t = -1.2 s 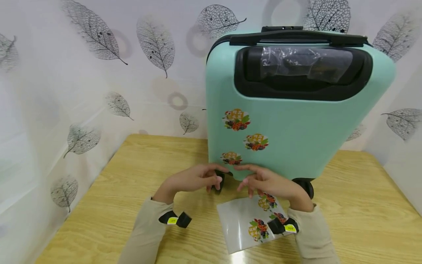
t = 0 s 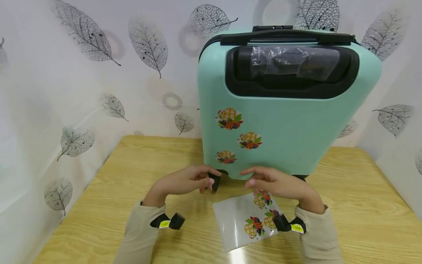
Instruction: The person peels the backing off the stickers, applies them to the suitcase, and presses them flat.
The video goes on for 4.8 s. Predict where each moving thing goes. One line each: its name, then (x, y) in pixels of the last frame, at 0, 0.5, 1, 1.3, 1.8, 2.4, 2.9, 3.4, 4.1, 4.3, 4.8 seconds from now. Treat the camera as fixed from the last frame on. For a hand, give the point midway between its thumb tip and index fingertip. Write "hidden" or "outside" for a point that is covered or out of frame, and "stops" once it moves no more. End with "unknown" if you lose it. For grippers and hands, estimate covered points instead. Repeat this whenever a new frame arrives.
white glossy sticker backing sheet: (246, 221) (246, 221) (246, 221) (248, 217) (250, 214) (248, 210) stops
colorful fruit sticker: (254, 227) (254, 227) (254, 227) (254, 227) (255, 223) (253, 221) (253, 221) hidden hidden hidden (251, 219)
left hand: (217, 179) (219, 204) (228, 232) (229, 237) (234, 232) (244, 222) stops
right hand: (245, 178) (259, 191) (268, 211) (266, 227) (262, 227) (255, 225) (252, 224) (247, 223) (246, 222) (246, 221) (250, 222)

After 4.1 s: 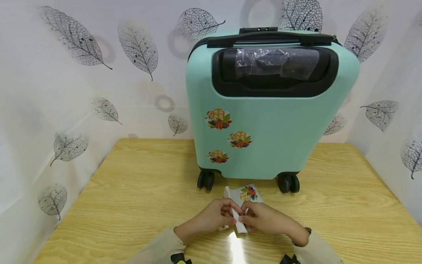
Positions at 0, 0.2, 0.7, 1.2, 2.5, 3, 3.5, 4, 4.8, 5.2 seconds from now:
white glossy sticker backing sheet: (241, 206) (240, 206) (241, 206) (242, 207) (243, 209) (245, 209) (251, 213) stops
colorful fruit sticker: hidden hidden (244, 217) (245, 217) (256, 211) (259, 208) (261, 205) (264, 197) (258, 194) (260, 191)
left hand: (239, 219) (239, 219) (238, 218) (236, 217) (228, 215) (227, 215) (231, 210) (246, 204) (260, 208) (257, 202)
right hand: (239, 219) (240, 219) (243, 219) (248, 217) (264, 210) (268, 208) (271, 205) (274, 198) (268, 195) (267, 194)

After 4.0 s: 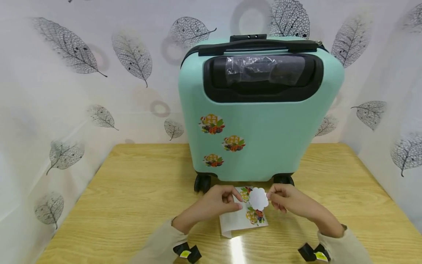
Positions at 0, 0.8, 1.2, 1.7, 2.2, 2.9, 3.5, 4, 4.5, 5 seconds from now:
colorful fruit sticker: (258, 199) (253, 196) (254, 193) (254, 192) (251, 188) (253, 183) (259, 172) (265, 144) (269, 128) (267, 124)
left hand: (241, 206) (255, 210) (252, 204) (248, 195) (243, 189) (243, 184) (249, 173) (253, 146) (256, 131) (254, 127)
right hand: (268, 199) (262, 196) (262, 196) (264, 194) (261, 194) (262, 189) (268, 178) (276, 151) (281, 136) (281, 131)

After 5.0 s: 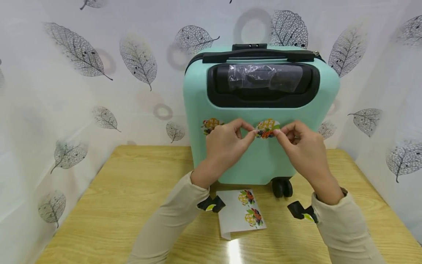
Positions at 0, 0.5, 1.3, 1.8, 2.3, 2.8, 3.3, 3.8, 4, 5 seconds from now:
left hand: (254, 131) (253, 130) (249, 131) (260, 129) (265, 124) (258, 131) (256, 141) (260, 146) (258, 143) (267, 126)
right hand: (279, 135) (278, 134) (279, 134) (272, 131) (265, 127) (266, 130) (272, 139) (270, 143) (273, 141) (274, 127)

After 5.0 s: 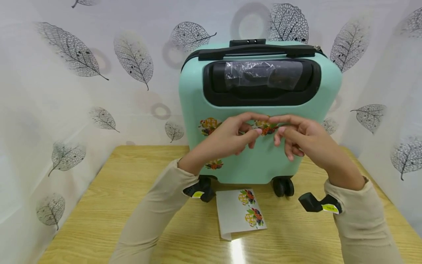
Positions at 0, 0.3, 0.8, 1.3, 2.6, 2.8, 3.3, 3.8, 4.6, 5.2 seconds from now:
colorful fruit sticker: (246, 197) (246, 197) (246, 197) (246, 197) (246, 197) (243, 203) (242, 203) stops
left hand: (266, 126) (257, 131) (256, 149) (239, 172) (219, 201) (221, 202) (223, 204) (231, 202) (233, 202) (235, 205)
right hand: (273, 126) (276, 132) (269, 145) (272, 164) (250, 202) (249, 204) (247, 203) (244, 203) (238, 202) (237, 205)

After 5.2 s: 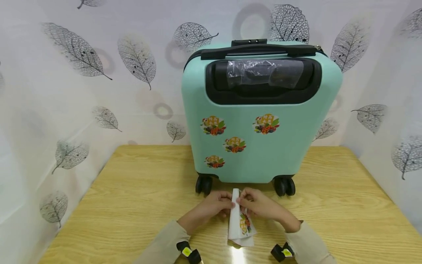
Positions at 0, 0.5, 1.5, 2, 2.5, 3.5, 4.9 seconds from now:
colorful fruit sticker: (241, 199) (241, 200) (248, 201) (251, 200) (256, 197) (256, 194) (253, 187)
left hand: (236, 203) (235, 203) (229, 206) (226, 206) (222, 207) (243, 203) (245, 195)
right hand: (238, 203) (239, 203) (254, 204) (260, 203) (267, 200) (266, 195) (259, 191)

